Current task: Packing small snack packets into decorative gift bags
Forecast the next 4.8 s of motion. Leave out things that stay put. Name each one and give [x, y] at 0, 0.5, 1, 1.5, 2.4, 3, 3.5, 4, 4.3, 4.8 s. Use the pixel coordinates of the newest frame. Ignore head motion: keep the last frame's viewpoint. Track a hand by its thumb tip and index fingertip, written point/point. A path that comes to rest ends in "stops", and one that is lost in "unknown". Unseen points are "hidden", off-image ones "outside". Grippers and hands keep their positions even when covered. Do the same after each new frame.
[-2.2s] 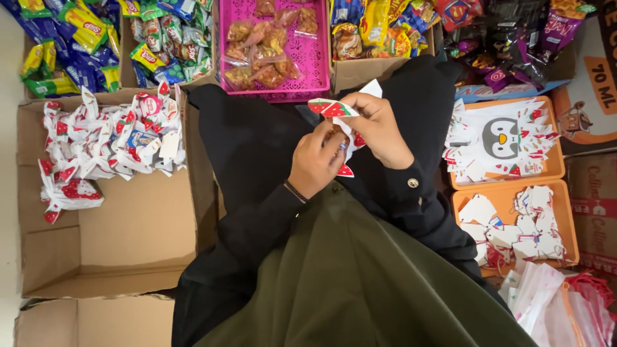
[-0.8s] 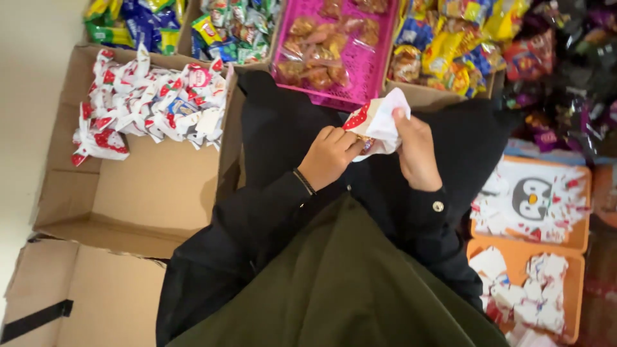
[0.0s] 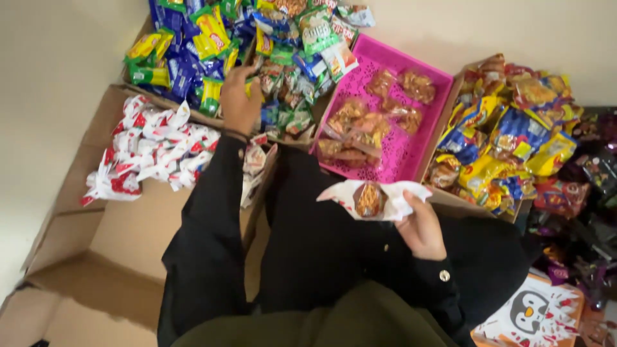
white strawberry-print gift bag: [378, 201] [370, 199] [377, 207] [386, 252] outside outside outside [496, 326] outside outside
brown snack packet: [368, 200] [361, 201] [366, 208] [380, 251] [438, 306] [479, 345] outside hidden hidden hidden
dark blue snack bar packet: hidden hidden hidden [318, 223] outside outside outside [506, 338] hidden hidden
left hand: [258, 79]/[255, 68] [249, 60]/[246, 58] [229, 61]/[227, 65] [285, 214]/[292, 215] outside outside outside/[458, 303] [479, 343]/[494, 304] [474, 339]/[493, 306] [466, 337]/[481, 303]
right hand: [405, 192]/[400, 187] [392, 183]/[389, 180] [400, 195]/[397, 192] [411, 237]/[411, 235] outside outside/[513, 344] outside outside outside outside

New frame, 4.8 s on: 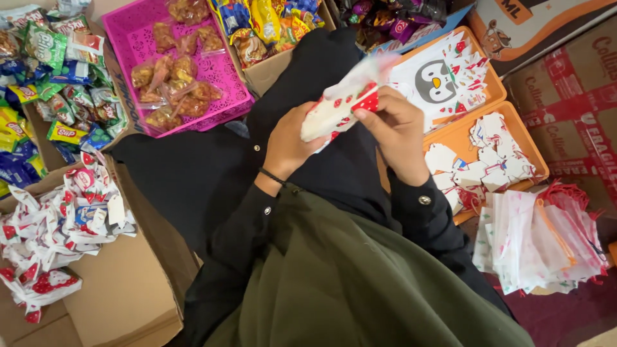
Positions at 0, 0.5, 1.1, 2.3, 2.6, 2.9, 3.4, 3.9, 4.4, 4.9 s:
white strawberry-print gift bag: [339, 108] [347, 118] [363, 98] [353, 85] [350, 91] [344, 96] [333, 112] [342, 120] [349, 123] [343, 124]
blue and white gift tag: hidden hidden hidden hidden hidden [513, 133] [426, 80] [386, 74] [385, 81] [380, 83]
left hand: [330, 137]/[317, 101] [339, 127]/[342, 106] [368, 109]/[354, 71] [346, 81]/[341, 75] [350, 90]/[343, 81] [341, 92]/[335, 84] [332, 117]/[330, 107] [337, 134]/[334, 120] [358, 106]/[358, 99] [355, 108]/[358, 103]
right hand: [354, 110]/[363, 117] [354, 116]/[357, 107] [366, 117]/[381, 84] [480, 148]/[485, 146] [486, 153]/[492, 159] [532, 126]/[535, 125] [448, 84]/[452, 72] [387, 80]/[391, 64] [384, 92]/[388, 68] [372, 102]/[374, 74]

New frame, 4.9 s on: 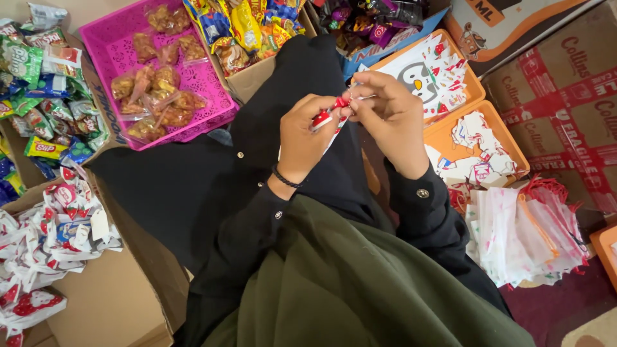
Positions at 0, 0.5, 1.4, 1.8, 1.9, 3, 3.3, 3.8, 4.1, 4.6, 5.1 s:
white strawberry-print gift bag: [328, 125] [332, 128] [330, 139] [330, 136] [333, 132] [350, 134] [352, 133] [355, 133] [345, 146] [346, 144] [336, 84]
brown snack packet: hidden hidden hidden [333, 122] [338, 118] [357, 129] hidden hidden hidden hidden hidden
blue and white gift tag: [361, 85] [362, 82] [360, 81] [349, 114] [352, 110] hidden hidden hidden hidden hidden hidden
left hand: [338, 109]/[341, 104] [343, 107]/[340, 98] [338, 175]/[304, 121] [319, 117]/[333, 115] [319, 107]/[335, 105] [347, 117]/[348, 139] [350, 117]/[343, 142] [359, 124]/[353, 131] [348, 124]/[348, 131] [354, 103]/[363, 96] [282, 72]/[290, 63]
right hand: [354, 103]/[355, 77] [357, 93]/[369, 73] [369, 89]/[374, 81] [366, 104]/[390, 65] [366, 106]/[377, 80] [374, 100]/[388, 86] [374, 98]/[393, 80] [360, 130]/[362, 109] [397, 116]/[372, 130] [360, 114]/[359, 107] [412, 110]/[392, 113]

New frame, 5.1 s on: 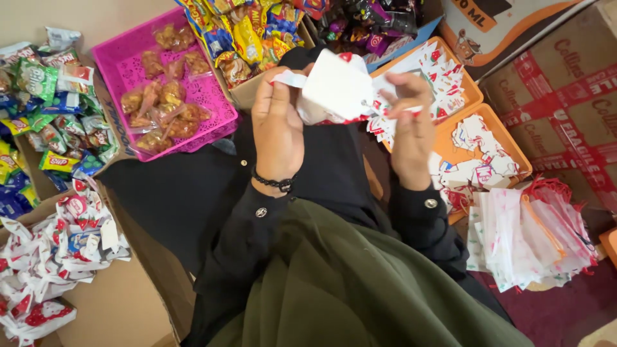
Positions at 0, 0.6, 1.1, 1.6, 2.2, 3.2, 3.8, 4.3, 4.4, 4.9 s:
white strawberry-print gift bag: [333, 92] [333, 124] [323, 137] [298, 137] [214, 177] [68, 301] [64, 306] stops
blue and white gift tag: hidden [381, 96] [352, 101] [316, 107] [230, 149] hidden hidden hidden hidden hidden
left hand: [281, 82]/[289, 73] [353, 142]/[327, 106] [300, 115]/[319, 110] [256, 113]/[280, 108] [230, 181]/[195, 166] [84, 303]/[68, 311] [91, 310]/[50, 341] [121, 226]/[116, 216] [159, 207]/[157, 198] [206, 184]/[202, 179]
right hand: [406, 113]/[387, 117] [382, 96]/[351, 100] [357, 113]/[355, 130] [316, 152]/[326, 119] [318, 130]/[323, 109] [304, 128]/[317, 108] [287, 136]/[308, 112] [319, 130]/[331, 108] [317, 131]/[330, 109] [331, 126]/[345, 106]

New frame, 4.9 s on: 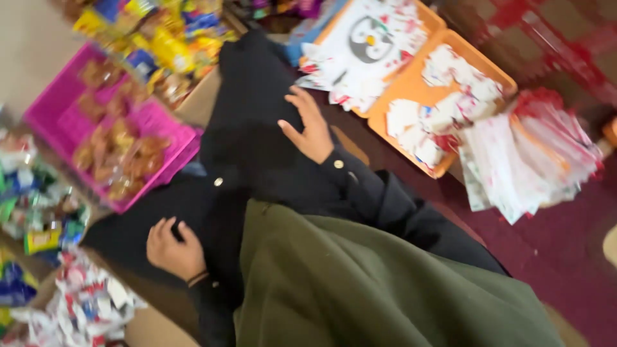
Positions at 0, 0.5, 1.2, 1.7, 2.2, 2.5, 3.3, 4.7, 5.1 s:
white penguin-print gift bag: [370, 40] [370, 40] [357, 40] [234, 155] [201, 188] [215, 186] [77, 240] [83, 164] [102, 158]
clear packet of brown snacks: hidden hidden hidden hidden hidden hidden hidden [107, 169] [122, 169]
left hand: [180, 222]/[174, 218] [181, 227]/[178, 221] [216, 196]/[215, 188] [221, 183]/[228, 163] [203, 197]/[188, 184] [192, 206]/[172, 179] [87, 244]/[34, 252] [119, 163]/[43, 150] [141, 176]/[68, 144]
right hand: [281, 122]/[287, 97] [361, 83]/[352, 69] [344, 60]/[378, 69] [261, 196]/[254, 176] [251, 203]/[226, 205] [248, 184]/[230, 188] [162, 139]/[160, 134] [123, 180]/[94, 141] [125, 169]/[117, 165]

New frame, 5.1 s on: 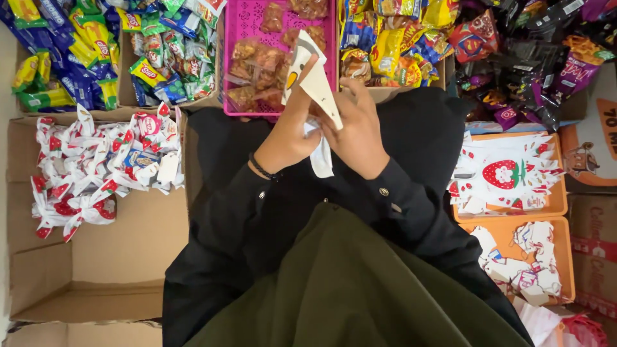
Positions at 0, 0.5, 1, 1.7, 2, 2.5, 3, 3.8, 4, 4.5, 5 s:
white penguin-print gift bag: [310, 89] [314, 96] [314, 117] [301, 109] [301, 93] [285, 81] [287, 74] [314, 123] [320, 125] [301, 141] [241, 127]
clear packet of brown snacks: [319, 111] [315, 114] [310, 117] [292, 105] [285, 100] [290, 82] [293, 74] [307, 129] hidden hidden hidden
white and orange snack packet: [207, 8] [207, 8] [207, 8] [207, 8] [207, 8] [207, 8] [202, 2] [260, 116] [302, 140] [284, 159] hidden
left hand: [324, 128]/[325, 68] [322, 134]/[325, 72] [306, 132]/[312, 77] [299, 120]/[296, 113] [295, 124]/[286, 100] [215, 20]/[205, 5] [205, 16]/[206, 8] [243, 135]/[238, 120] [299, 150]/[291, 140] [290, 148]/[248, 132] [239, 155]/[223, 129]
right hand: [320, 113]/[320, 105] [311, 127]/[308, 111] [313, 107]/[331, 59] [306, 100]/[302, 88] [311, 75]/[313, 81] [316, 70]/[311, 74] [318, 62]/[313, 61] [327, 102]/[329, 118] [325, 108]/[330, 132] [293, 126]/[292, 144] [243, 159]/[249, 127]

